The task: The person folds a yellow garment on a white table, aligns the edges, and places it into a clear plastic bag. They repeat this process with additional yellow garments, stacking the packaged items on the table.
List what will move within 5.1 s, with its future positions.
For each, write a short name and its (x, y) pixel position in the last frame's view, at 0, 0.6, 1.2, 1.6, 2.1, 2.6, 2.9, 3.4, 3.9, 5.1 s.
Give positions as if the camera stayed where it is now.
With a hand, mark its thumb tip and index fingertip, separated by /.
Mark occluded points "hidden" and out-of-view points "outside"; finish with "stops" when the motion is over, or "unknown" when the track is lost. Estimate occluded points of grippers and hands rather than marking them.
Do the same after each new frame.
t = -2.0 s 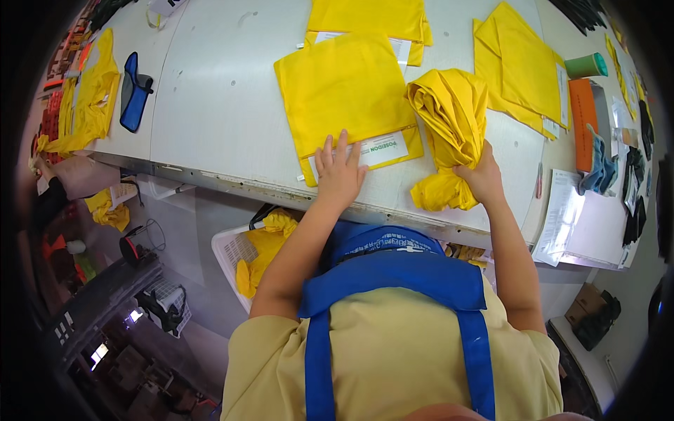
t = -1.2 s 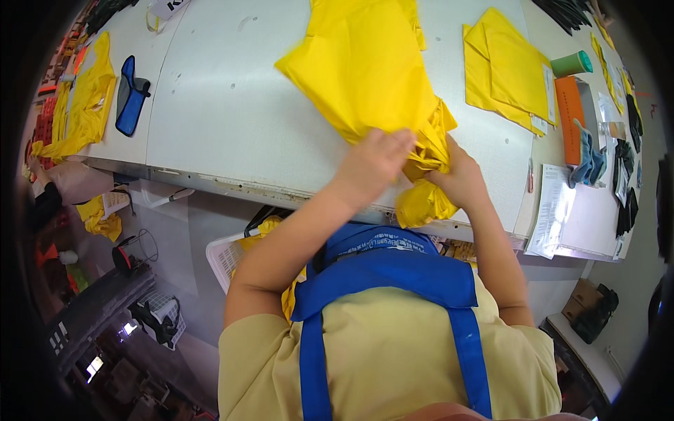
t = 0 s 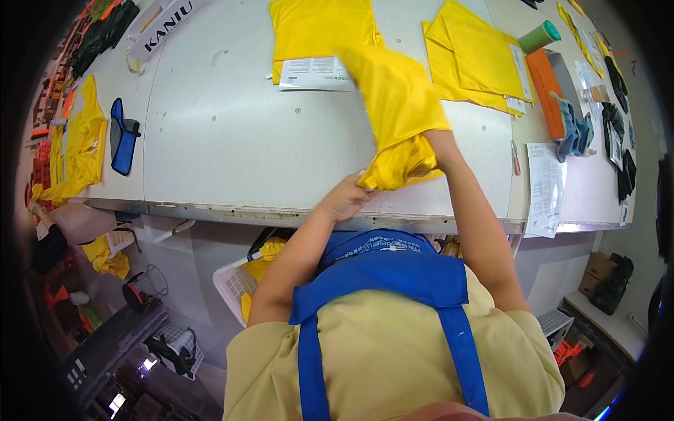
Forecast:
yellow zip pouch with printed clear front: (396, 97) (371, 118) (373, 126) (388, 139) (401, 187) (404, 188) (404, 192) (405, 192) (405, 192) (414, 195)
folded yellow garment: (400, 163) (386, 185) (387, 195) (332, 185) (363, 155) (381, 167) (381, 174) (378, 175) (380, 174) (387, 185)
left hand: (371, 190)/(383, 172) (387, 189)/(382, 164) (376, 198)/(368, 173) (327, 176)/(332, 148) (343, 153)/(340, 151) (369, 172)/(364, 161) (361, 167)/(360, 160) (359, 164)/(355, 157) (360, 165)/(363, 163) (373, 181)/(377, 184)
right hand: (416, 116)/(418, 103) (384, 143)/(384, 120) (371, 146)/(370, 126) (357, 206)/(353, 188) (375, 132)/(383, 115) (391, 147)/(390, 122) (400, 151)/(399, 126) (402, 154)/(398, 133) (404, 158)/(402, 134) (409, 167)/(398, 141)

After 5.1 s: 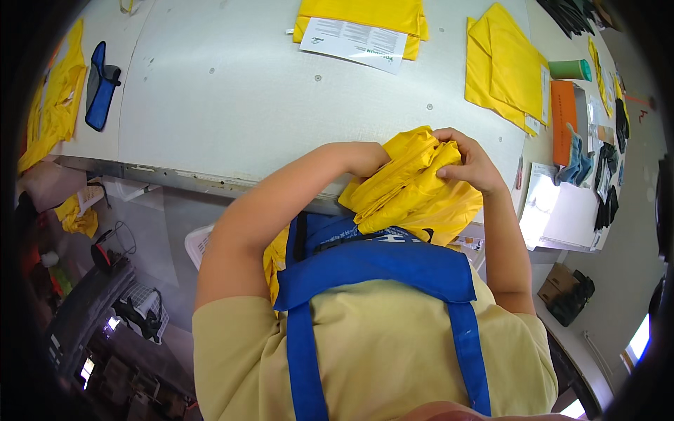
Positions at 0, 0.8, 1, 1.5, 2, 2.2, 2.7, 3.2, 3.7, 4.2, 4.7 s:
yellow zip pouch with printed clear front: (432, 198) (428, 196) (430, 191) (422, 181) (439, 168) (438, 168) (435, 172) (434, 161) stops
folded yellow garment: (405, 181) (393, 178) (393, 179) (391, 168) (417, 141) (415, 141) (416, 138) (395, 140) (393, 149) hidden hidden
left hand: (388, 172)/(391, 174) (390, 131)/(386, 129) (395, 126)/(392, 127) (353, 163)/(354, 159) (376, 161)/(380, 146) (376, 166)/(385, 149) (379, 168)/(384, 162) (368, 164)/(367, 153) (373, 164)/(368, 150) (376, 177)/(371, 163) (398, 154)/(391, 153)
right hand: (439, 172)/(431, 140) (417, 148)/(417, 133) (410, 140)/(415, 123) (415, 128)/(431, 109) (412, 171)/(416, 157) (418, 168)/(421, 158) (427, 167)/(429, 152) (387, 170)/(387, 155) (384, 174)/(379, 145) (374, 167)/(378, 148) (379, 169)/(391, 134)

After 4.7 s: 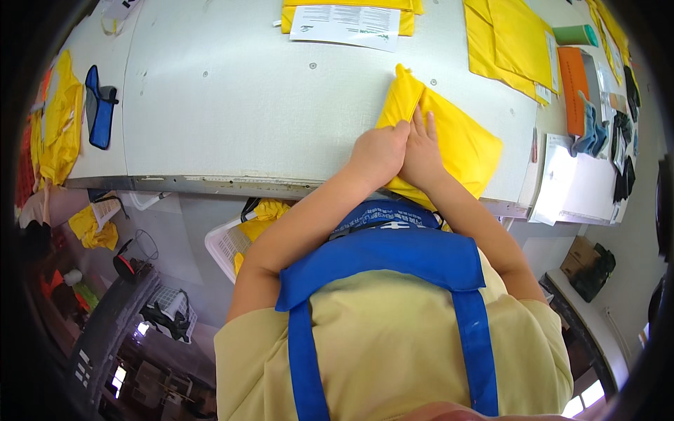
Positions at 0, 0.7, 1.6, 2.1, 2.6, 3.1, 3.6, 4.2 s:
yellow zip pouch with printed clear front: (440, 135) (452, 148) (455, 150) (446, 141) (442, 146) (508, 249) (514, 250) hidden
left hand: (405, 135)/(398, 134) (425, 144)/(422, 143) (404, 168)/(399, 165) (396, 172)/(389, 169) (412, 150)/(419, 112) (484, 274)/(505, 232) (468, 276)/(474, 260) (342, 261)/(334, 254)
right hand: (388, 151)/(396, 114) (427, 166)/(437, 140) (414, 176)/(418, 173) (426, 103)/(430, 103) (437, 143)/(456, 127) (489, 267)/(522, 250) (516, 278)/(515, 272) (437, 245)/(435, 234)

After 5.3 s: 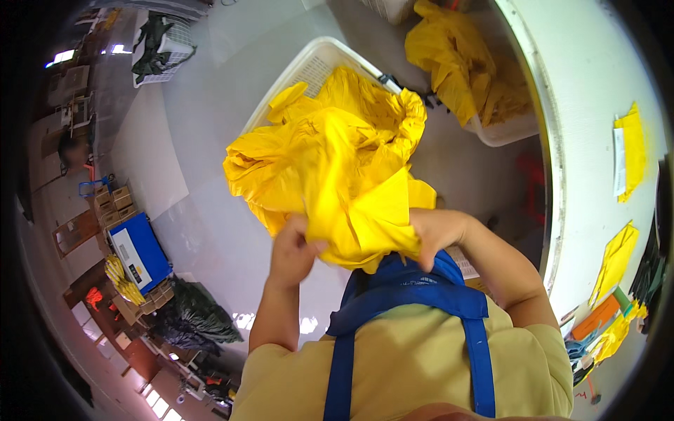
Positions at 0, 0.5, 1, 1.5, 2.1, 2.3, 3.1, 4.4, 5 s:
yellow hooded rain jacket with mesh lining: (337, 179) (323, 216) hidden (655, 180) (646, 186) (640, 179) (637, 153) (622, 183) (617, 195)
left hand: (333, 246)/(326, 237) (320, 216)/(353, 204) unknown
right hand: (406, 275)/(365, 210) (633, 245)/(597, 54) unknown

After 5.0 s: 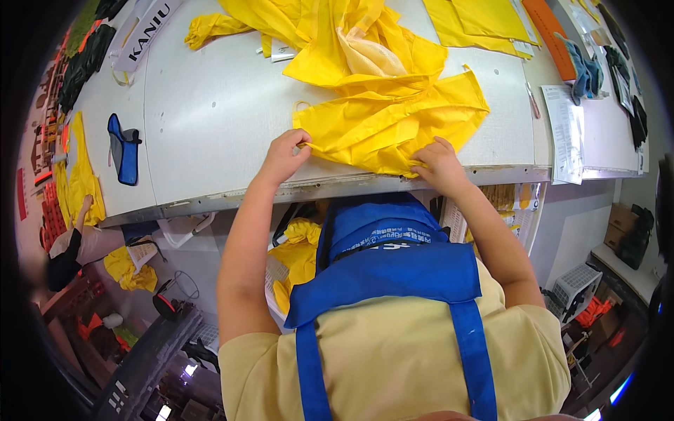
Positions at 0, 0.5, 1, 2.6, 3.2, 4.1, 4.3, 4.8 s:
yellow hooded rain jacket with mesh lining: (363, 58) (360, 65) (355, 70) (356, 63) (352, 64) (345, 47) stops
left hand: (307, 145)/(305, 144) (309, 153)/(307, 150) (386, 203)/(396, 178) (374, 140)/(362, 106) (392, 170)/(401, 138) (387, 161)/(385, 152) (384, 162)/(382, 150) (379, 141)/(376, 137)
right hand: (418, 168)/(419, 160) (458, 149)/(461, 129) (456, 130)/(463, 122) (399, 169)/(390, 150) (424, 187)/(406, 177) (400, 169)/(401, 155) (399, 148)/(399, 142) (426, 108)/(429, 97)

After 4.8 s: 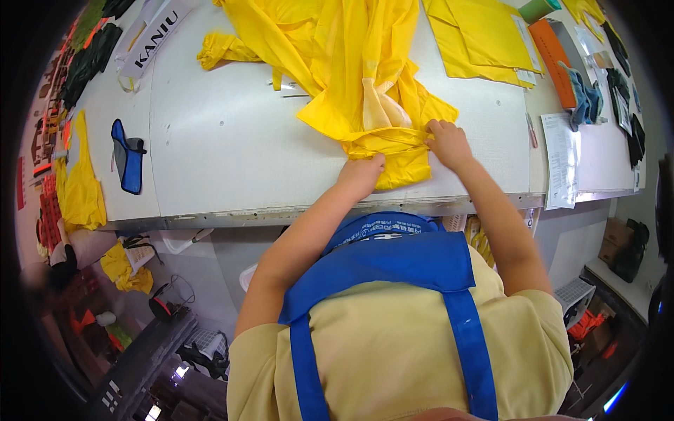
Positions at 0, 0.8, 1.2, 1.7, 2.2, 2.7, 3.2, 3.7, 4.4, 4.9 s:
yellow hooded rain jacket with mesh lining: (353, 72) (357, 64) (355, 62) (354, 58) (360, 51) (350, 66) (353, 69) (349, 72) (345, 82) (346, 84)
left hand: (382, 169)/(379, 165) (384, 170)/(386, 160) (383, 163)/(382, 153) (384, 145)/(381, 133) (372, 140)/(375, 131) (404, 158)/(403, 149) (417, 166)/(426, 153) (419, 172)/(420, 161) (412, 175)/(410, 172) (416, 177)/(411, 173)
right hand: (428, 139)/(432, 128) (402, 161)/(415, 139) (409, 167)/(415, 152) (413, 150)/(417, 135) (440, 142)/(433, 126) (423, 153)/(422, 146) (440, 156)/(439, 147) (436, 164)/(433, 157) (424, 176)/(423, 174) (430, 174)/(427, 173)

